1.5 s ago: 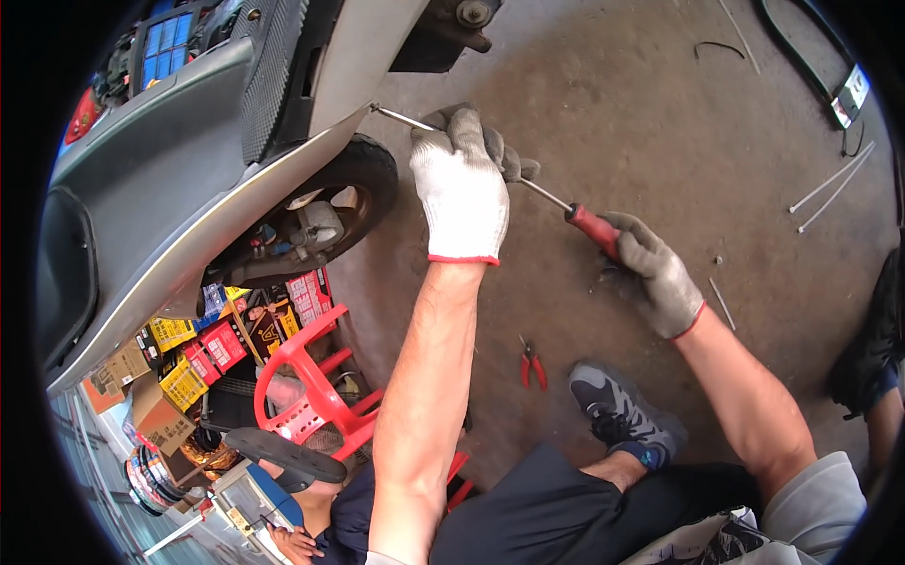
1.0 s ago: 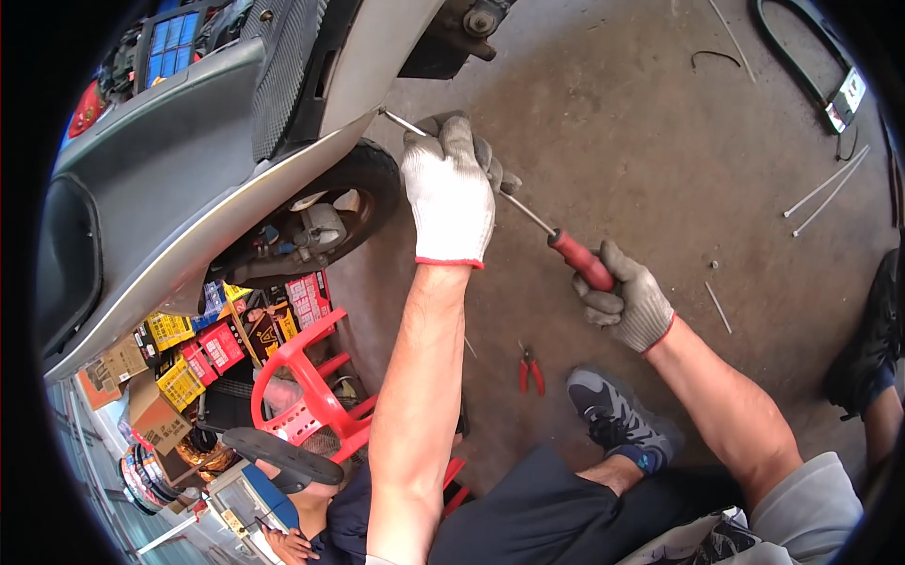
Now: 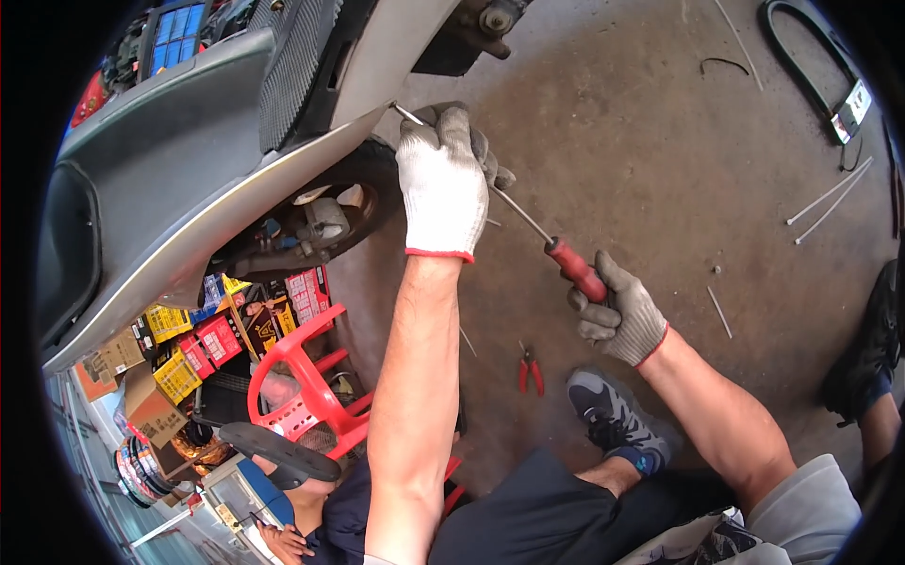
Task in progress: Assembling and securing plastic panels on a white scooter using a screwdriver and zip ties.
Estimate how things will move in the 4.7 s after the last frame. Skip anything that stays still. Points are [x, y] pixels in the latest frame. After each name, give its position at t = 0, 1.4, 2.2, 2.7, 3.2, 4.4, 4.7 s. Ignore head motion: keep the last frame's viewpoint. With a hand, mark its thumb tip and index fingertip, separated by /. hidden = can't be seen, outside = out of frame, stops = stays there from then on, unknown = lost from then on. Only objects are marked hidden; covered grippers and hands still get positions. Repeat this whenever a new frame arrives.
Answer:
long red-handled screwdriver: [532, 223] [527, 205] [527, 203] [531, 197] stops
left hand: [463, 110]/[473, 116] [452, 101]/[463, 103] [449, 98]/[461, 98] [445, 95]/[456, 98] [446, 93]/[456, 90] [466, 128]/[478, 124] [567, 280]/[565, 260]
right hand: [599, 258]/[565, 269] [599, 233]/[565, 241] [608, 228]/[576, 233] [613, 220]/[583, 226] [606, 224]/[573, 224] [593, 257]/[587, 235] [598, 272]/[602, 240]

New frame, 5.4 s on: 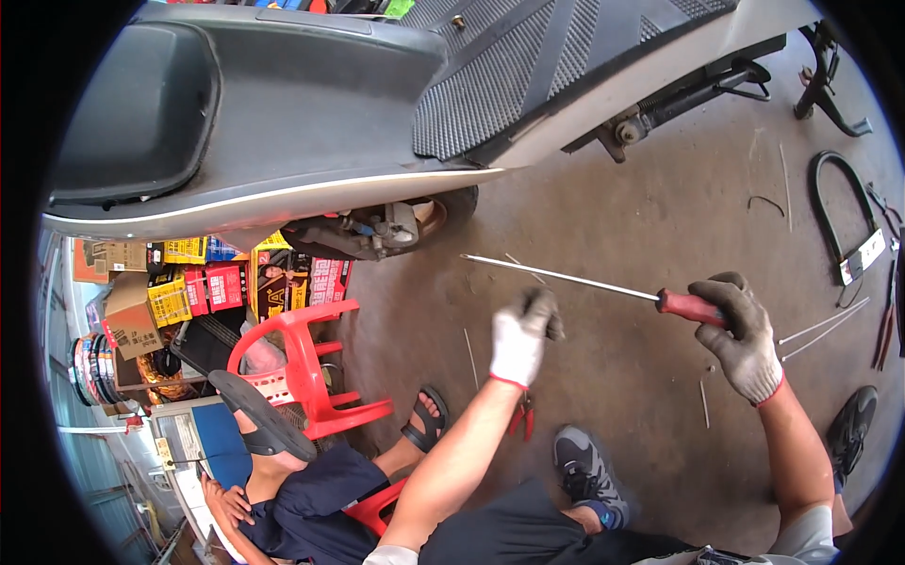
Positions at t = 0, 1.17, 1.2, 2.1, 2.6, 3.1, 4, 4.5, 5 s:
long red-handled screwdriver: [611, 288] [635, 284] [637, 284] [719, 178] [734, 73] [734, 48] [712, 45] [703, 30] outside
small screw: [464, 256] [485, 251] [486, 251] [460, 172] [526, 35] outside outside outside outside
left hand: [551, 296]/[555, 299] [460, 255]/[475, 242] [461, 255]/[475, 242] [464, 251]/[489, 214] [318, 178]/[340, 179] [326, 179]/[327, 187] [325, 187]/[325, 193] [325, 187]/[326, 193] [332, 178]/[336, 185]
right hand: [707, 336]/[703, 291] [740, 337]/[738, 288] [741, 338]/[738, 290] [857, 222]/[844, 165] [837, 134]/[817, 62] [797, 132]/[790, 61] [773, 137]/[757, 58] [759, 108]/[738, 39] [737, 3]/outside

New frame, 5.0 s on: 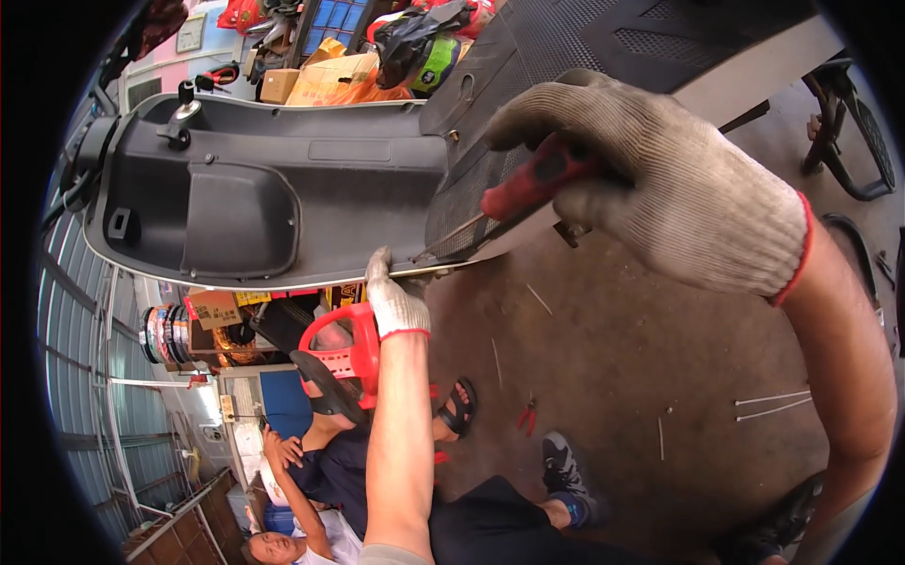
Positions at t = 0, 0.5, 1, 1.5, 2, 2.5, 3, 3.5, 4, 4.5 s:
long red-handled screwdriver: [481, 216] [472, 190] [464, 178] [474, 178] [473, 182] [482, 173] hidden hidden hidden hidden
small screw: [413, 260] [392, 268] [392, 272] [402, 266] hidden hidden hidden hidden hidden hidden
left hand: [380, 249]/[386, 248] [388, 247]/[392, 244] [389, 244]/[394, 241] [397, 255]/[408, 255] [417, 260]/[400, 254] [401, 256]/[394, 253] [380, 256]/[392, 252] [377, 264]/[381, 253] [379, 264]/[380, 255] [392, 293]/[398, 278]
right hand: [576, 177]/[538, 138] [525, 113]/[543, 113] [492, 88]/[513, 103] [498, 76]/[529, 90] [512, 99]/[514, 117] [514, 121]/[510, 107] [532, 117]/[536, 88] [524, 130]/[526, 101] [526, 137]/[527, 111] [512, 144]/[521, 134]

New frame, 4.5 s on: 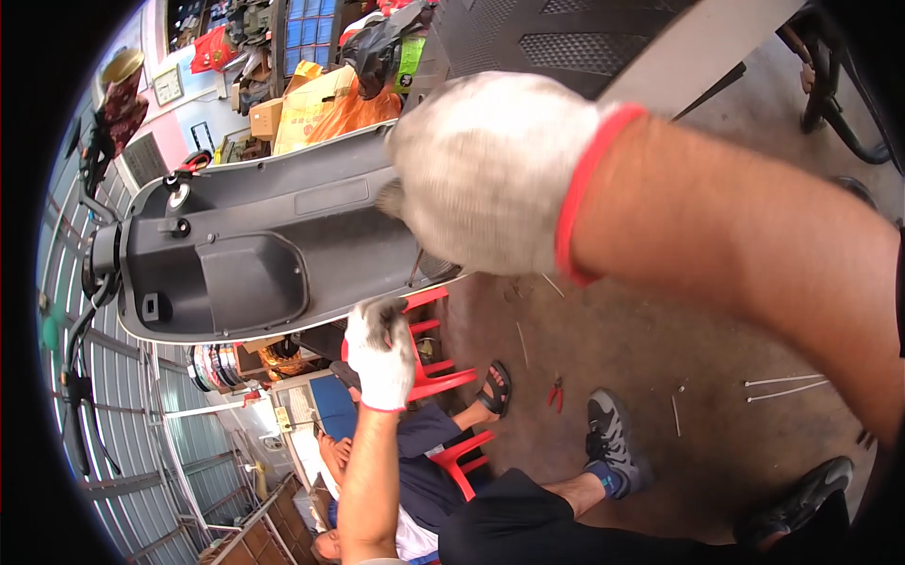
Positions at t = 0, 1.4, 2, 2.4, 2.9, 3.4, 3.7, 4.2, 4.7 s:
left hand: [395, 316]/[397, 303] [396, 265]/[407, 265] stops
right hand: [436, 202]/[451, 180] [408, 207]/[416, 168] [426, 206]/[442, 171] [439, 206]/[444, 175] [428, 217]/[441, 183] [436, 222]/[443, 180] [428, 224]/[443, 193] [446, 225]/[443, 195] [458, 232]/[459, 207]

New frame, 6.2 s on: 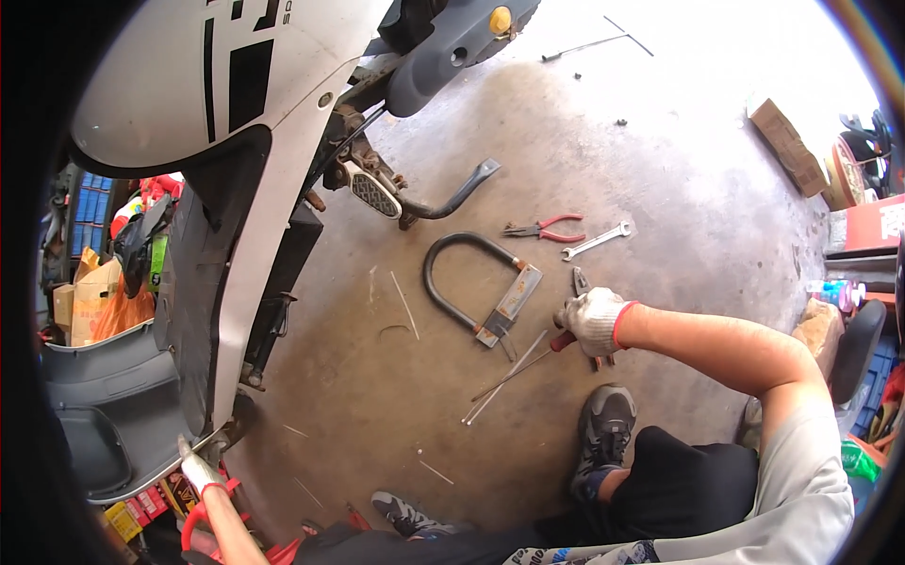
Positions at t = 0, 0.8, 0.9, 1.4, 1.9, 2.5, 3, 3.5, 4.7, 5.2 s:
long red-handled screwdriver: [529, 366] [552, 382] [556, 381] [556, 386] [564, 367] [452, 329] [522, 345] [517, 316] [653, 403] outside
black U-lock: [482, 287] [482, 287] [482, 287] [475, 277] [429, 353] [387, 381] [242, 412] [176, 252] [177, 290] hidden
left hand: [175, 434]/[187, 432] [405, 384]/[397, 374] [451, 348]/[441, 334] [523, 309]/[498, 287] [457, 405]/[434, 386] [400, 379]/[400, 371] [283, 440]/[266, 423] [189, 278]/[160, 256] [231, 354]/[210, 314] outside
right hand: [585, 342]/[578, 333] [596, 365]/[593, 349] [595, 365]/[596, 341] [598, 363]/[597, 350] [602, 361]/[594, 347] [455, 402]/[448, 383] [562, 391]/[556, 377] [554, 371]/[549, 359] [656, 461]/[659, 448] outside

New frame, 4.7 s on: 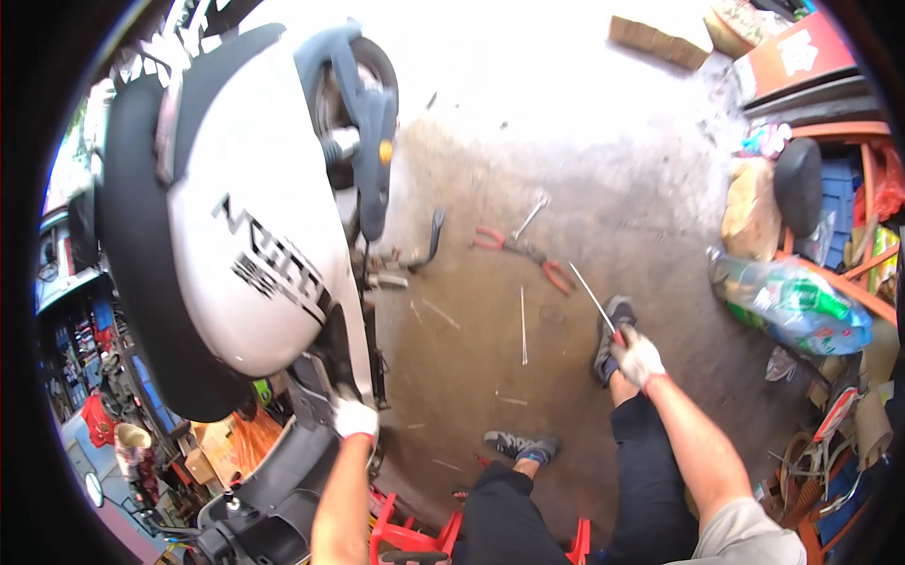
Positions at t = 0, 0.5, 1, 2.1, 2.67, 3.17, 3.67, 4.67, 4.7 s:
long red-handled screwdriver: [600, 308] [730, 417] [806, 178] hidden outside outside [187, 66] [157, 277] [158, 279]
left hand: [367, 398]/[342, 387] [474, 490]/[467, 483] [210, 204]/[212, 201] unknown
right hand: [615, 343]/[620, 333] [725, 444]/[723, 439] [819, 223]/[811, 221] unknown

